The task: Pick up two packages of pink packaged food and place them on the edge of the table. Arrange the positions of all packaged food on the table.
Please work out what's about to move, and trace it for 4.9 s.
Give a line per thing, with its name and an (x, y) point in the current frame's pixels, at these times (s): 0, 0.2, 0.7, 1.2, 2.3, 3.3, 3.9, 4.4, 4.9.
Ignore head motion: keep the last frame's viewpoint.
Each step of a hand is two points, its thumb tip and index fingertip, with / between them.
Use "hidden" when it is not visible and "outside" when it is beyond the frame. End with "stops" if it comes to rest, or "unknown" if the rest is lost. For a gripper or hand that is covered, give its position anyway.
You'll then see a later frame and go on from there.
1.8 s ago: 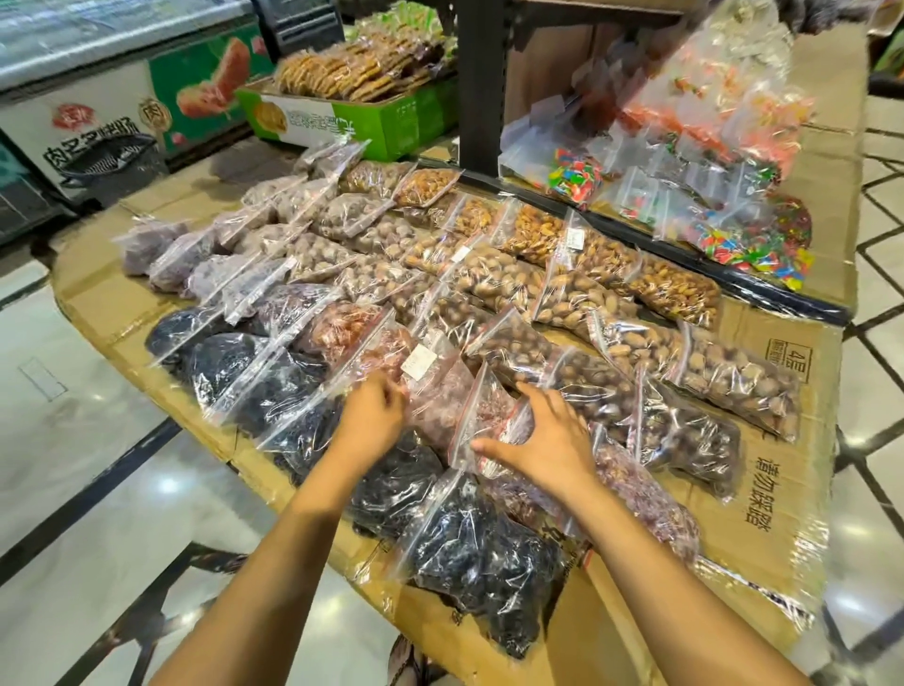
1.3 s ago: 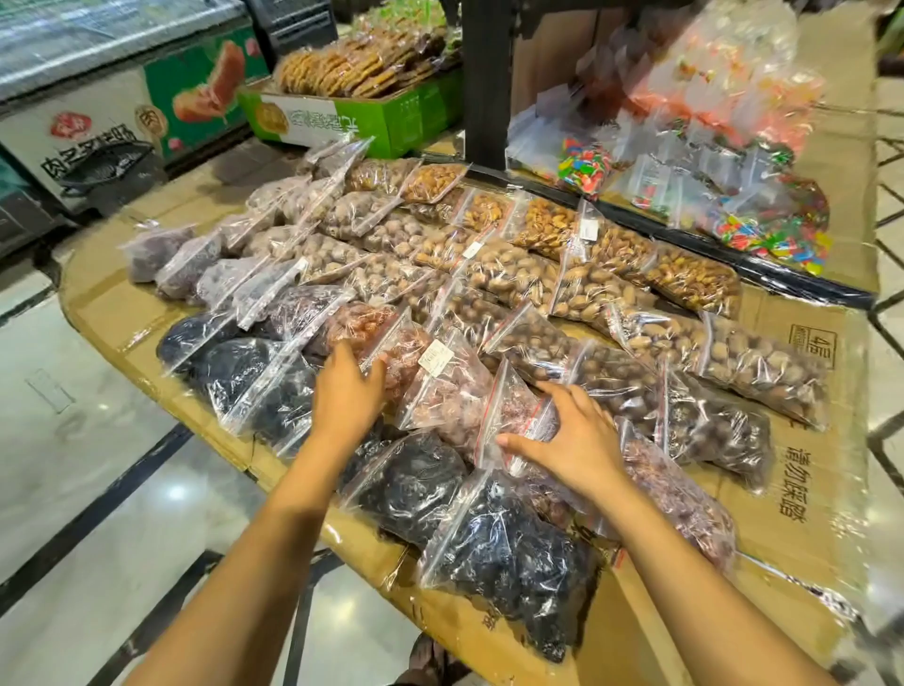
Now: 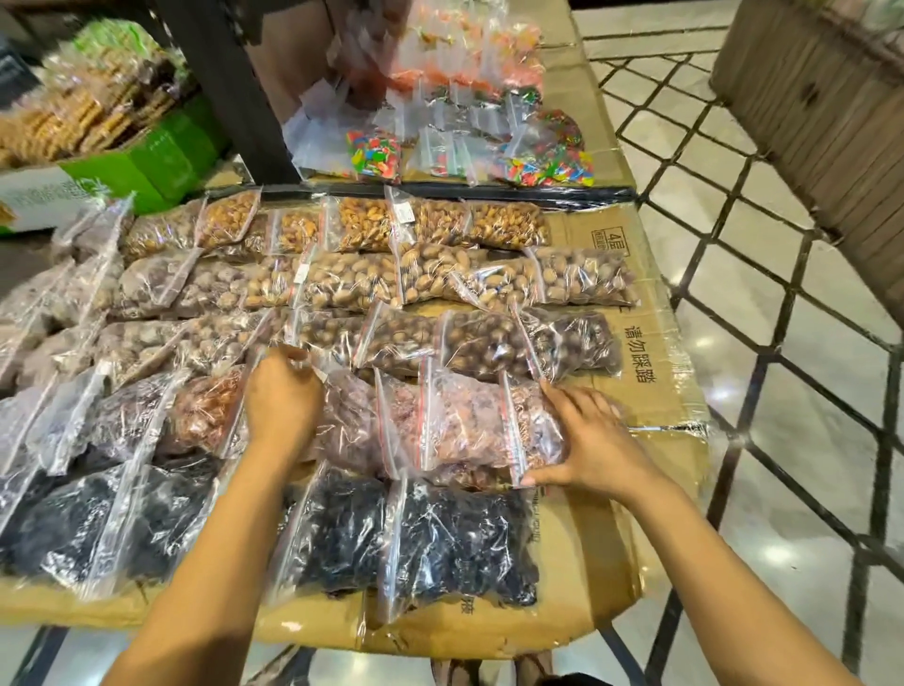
pink snack bag with white label: (339, 417) (318, 421) stops
pink snack bag: (403, 424) (398, 425) (389, 408) (394, 419) (402, 416) stops
pink dried fruit bag: (544, 427) (548, 430) (545, 426) (545, 427) (568, 431) (568, 431) hidden hidden hidden
black dried fruit bag: (463, 545) (463, 545) (463, 545) (463, 545) (438, 551) (248, 616) hidden hidden hidden
left hand: (307, 369)/(299, 355) (390, 371)/(369, 376) (372, 390)/(361, 365) (416, 379)/(410, 369) (351, 573)/(324, 479) outside/(25, 472) outside outside outside
right hand: (520, 482)/(543, 379) (541, 481)/(558, 382) (545, 476)/(559, 382) (543, 474)/(561, 382) (441, 595)/(477, 500) (48, 593)/(97, 492) outside outside outside

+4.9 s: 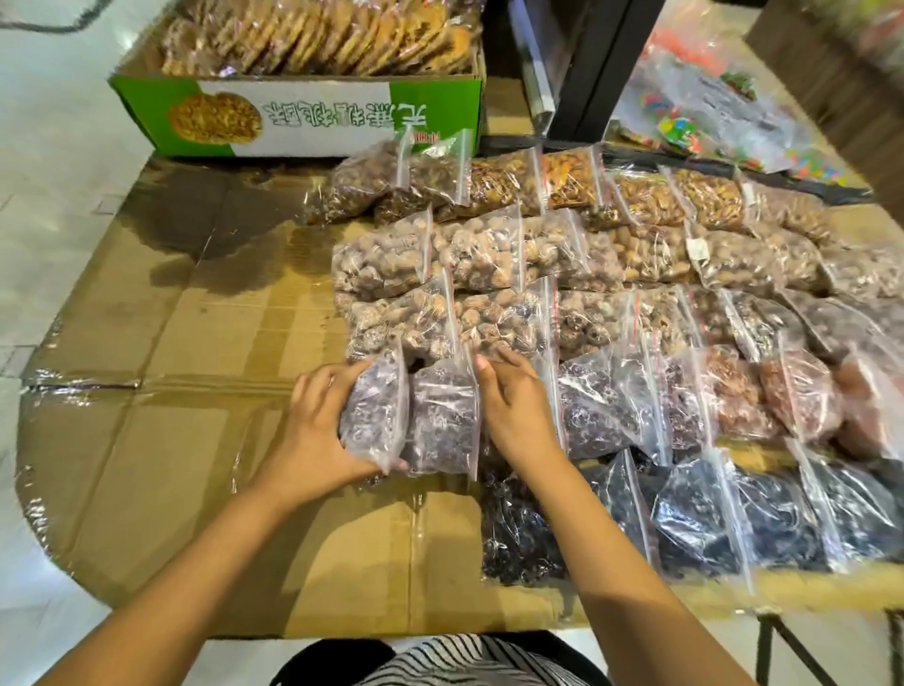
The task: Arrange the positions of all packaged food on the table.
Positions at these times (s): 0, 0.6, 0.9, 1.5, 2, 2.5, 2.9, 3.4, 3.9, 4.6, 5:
grey-purple dried plum bag: (374, 410) (372, 415) (358, 435) (364, 428) (363, 414) stops
grey dried plum bag: (605, 403) (605, 403) (605, 403) (610, 403) (624, 401) stops
bag of tan round dried fruit: (400, 322) (400, 322) (400, 322) (400, 322) (400, 322) (400, 322) (413, 319) (411, 342) (437, 334) (419, 331) (419, 331)
bag of pale round dried fruit: (381, 257) (381, 257) (381, 257) (381, 257) (381, 257) (381, 257) (381, 257) (381, 257) (381, 257) (397, 258) (415, 263)
bag of pale round dried fruit: (477, 250) (477, 250) (477, 250) (477, 250) (477, 250) (477, 250) (477, 250) (477, 250) (477, 250) (480, 242) (498, 239)
left hand: (405, 469)/(371, 355) (439, 393)/(386, 341) (469, 418)/(407, 350) (466, 402)/(404, 349) (559, 405)/(505, 340) (550, 389)/(502, 334) (484, 326)/(433, 263) (446, 323)/(417, 298) (461, 311)/(452, 301) (404, 242)/(365, 231) (421, 238)/(387, 230)
right hand: (477, 361)/(468, 373) (541, 381)/(540, 396) (554, 378)/(563, 388) (656, 376)/(653, 393) (706, 397)/(700, 414) (714, 382)/(714, 381) (630, 312)/(645, 309) (548, 298)/(541, 300) (542, 313)/(547, 315) (520, 237)/(516, 249) (538, 231)/(531, 249)

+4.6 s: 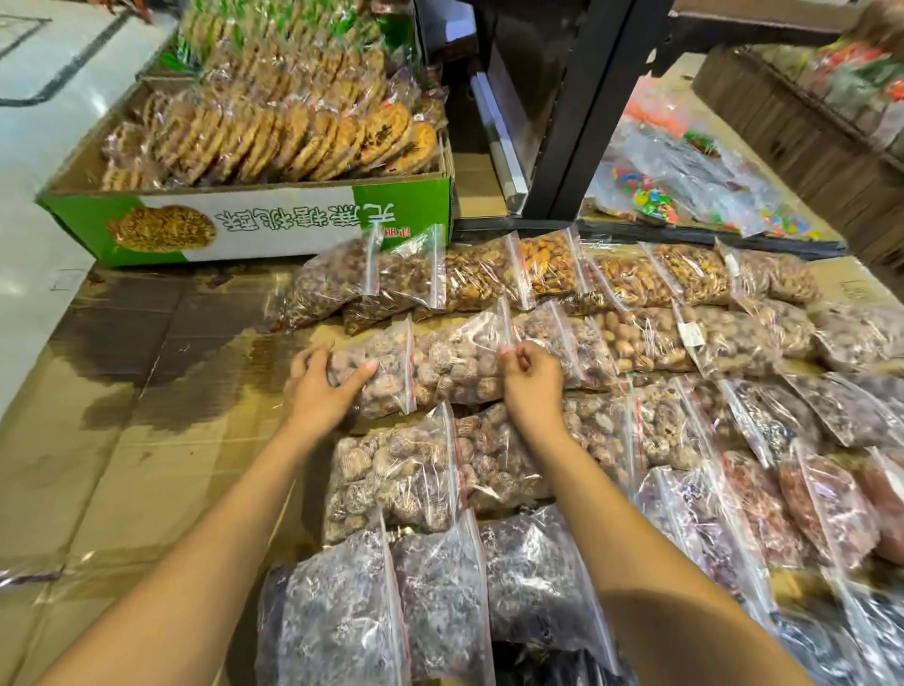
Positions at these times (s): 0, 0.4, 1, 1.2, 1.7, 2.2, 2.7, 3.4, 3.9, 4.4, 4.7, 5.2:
bag of pale round dried fruit: (370, 371) (391, 371) (370, 374) (369, 384) (369, 384) (369, 384) (369, 384) (371, 382) (371, 389) (379, 376) stops
bag of pale round dried fruit: (460, 359) (480, 354) (478, 356) (478, 356) (478, 356) (478, 356) (478, 356) (478, 356) (478, 356) (478, 356) (474, 362) (472, 362)
left hand: (377, 362)/(333, 342) (395, 355)/(357, 338) (450, 384)/(401, 322) (552, 476)/(514, 360) (610, 459)/(570, 375) (605, 451)/(557, 388) (591, 449)/(560, 382) (472, 353)/(421, 337) (476, 364)/(422, 337) (393, 377)/(329, 343) (385, 398)/(342, 347) (435, 388)/(397, 324)
right hand: (505, 351)/(501, 368) (524, 345)/(518, 363) (621, 437)/(634, 454) (624, 438)/(624, 447) (636, 398)/(639, 399) (585, 421)/(612, 374) (597, 435)/(618, 379) (651, 437)/(666, 417) (651, 444)/(662, 421) (574, 352)/(605, 318) (530, 331)/(550, 319) (501, 339)/(527, 330)

